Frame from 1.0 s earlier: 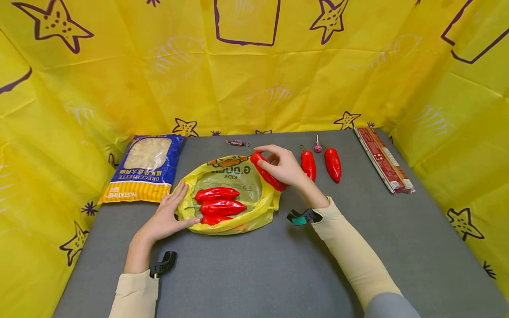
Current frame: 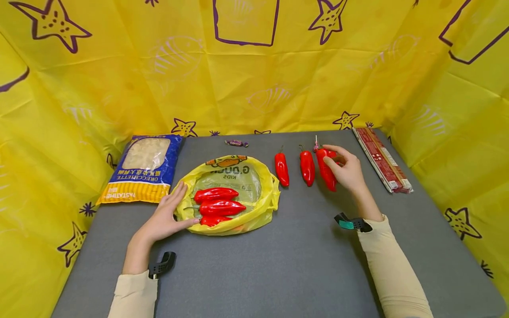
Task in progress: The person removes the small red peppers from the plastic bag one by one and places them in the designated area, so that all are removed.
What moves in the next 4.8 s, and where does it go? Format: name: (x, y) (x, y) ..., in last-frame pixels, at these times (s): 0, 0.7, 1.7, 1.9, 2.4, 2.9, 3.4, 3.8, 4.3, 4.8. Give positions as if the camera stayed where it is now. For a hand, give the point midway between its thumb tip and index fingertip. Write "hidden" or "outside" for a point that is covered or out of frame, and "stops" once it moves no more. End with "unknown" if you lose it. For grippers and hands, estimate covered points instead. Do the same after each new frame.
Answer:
small red pepper: (326, 170) (351, 167) (352, 164) stops
right hand: (322, 151) (351, 149) (352, 148) (351, 149) (354, 143) (329, 139) (296, 145) (268, 147) (233, 147) (208, 150)

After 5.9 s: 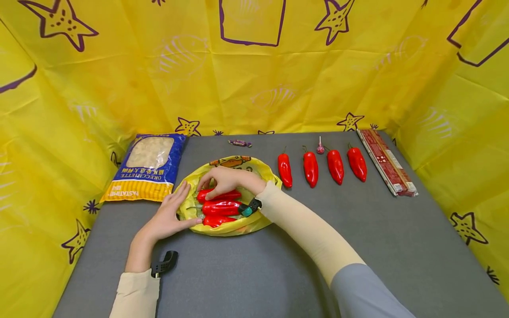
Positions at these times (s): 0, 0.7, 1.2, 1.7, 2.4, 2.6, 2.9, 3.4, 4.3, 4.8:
small red pepper: (220, 195) (224, 195) (225, 196) (227, 193) (231, 184) (233, 183) (235, 181) (240, 180) (281, 185) (299, 193)
right hand: (197, 196) (201, 196) (203, 196) (206, 193) (209, 178) (211, 175) (215, 171) (224, 166) (272, 167) (293, 176)

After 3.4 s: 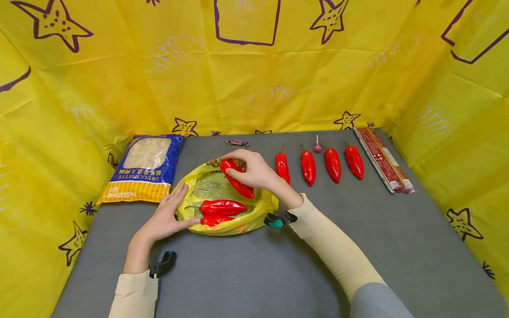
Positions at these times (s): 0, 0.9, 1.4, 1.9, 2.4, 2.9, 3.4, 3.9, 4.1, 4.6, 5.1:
small red pepper: (236, 179) (279, 184) (296, 191) (300, 199) (302, 197) (303, 199) (303, 200) (298, 195) stops
right hand: (221, 165) (269, 166) (290, 175) (294, 184) (295, 183) (296, 182) (297, 179) (286, 162) (274, 154) (240, 152) (208, 172)

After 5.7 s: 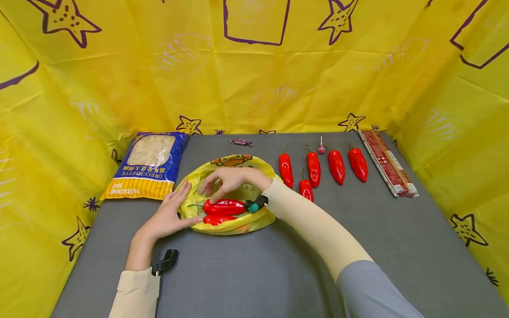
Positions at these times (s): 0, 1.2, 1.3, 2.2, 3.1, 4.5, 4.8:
small red pepper: (224, 208) (224, 206) (225, 205) (226, 187) (251, 178) (330, 193) (331, 196)
right hand: (201, 199) (204, 204) (204, 203) (206, 181) (236, 164) (327, 175) (329, 179)

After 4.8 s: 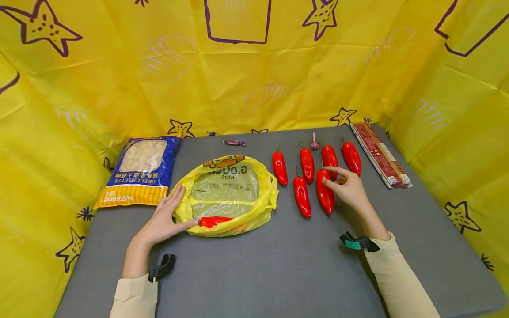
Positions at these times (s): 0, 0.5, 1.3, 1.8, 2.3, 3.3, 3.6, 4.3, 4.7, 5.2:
right hand: (322, 175) (322, 179) (323, 179) (320, 182) (323, 181) (313, 167) (283, 157) (226, 149) (203, 167) (195, 213)

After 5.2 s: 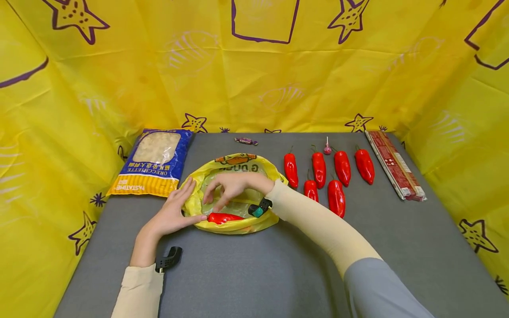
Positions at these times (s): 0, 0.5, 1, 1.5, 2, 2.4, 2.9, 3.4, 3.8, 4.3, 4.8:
small red pepper: (224, 218) (226, 219) (227, 216) (227, 216) (231, 213) (236, 212) (232, 213) (234, 205) (236, 196) (241, 186) (251, 182)
right hand: (205, 209) (208, 222) (208, 216) (207, 219) (210, 214) (215, 211) (215, 214) (215, 203) (218, 192) (225, 181) (236, 173)

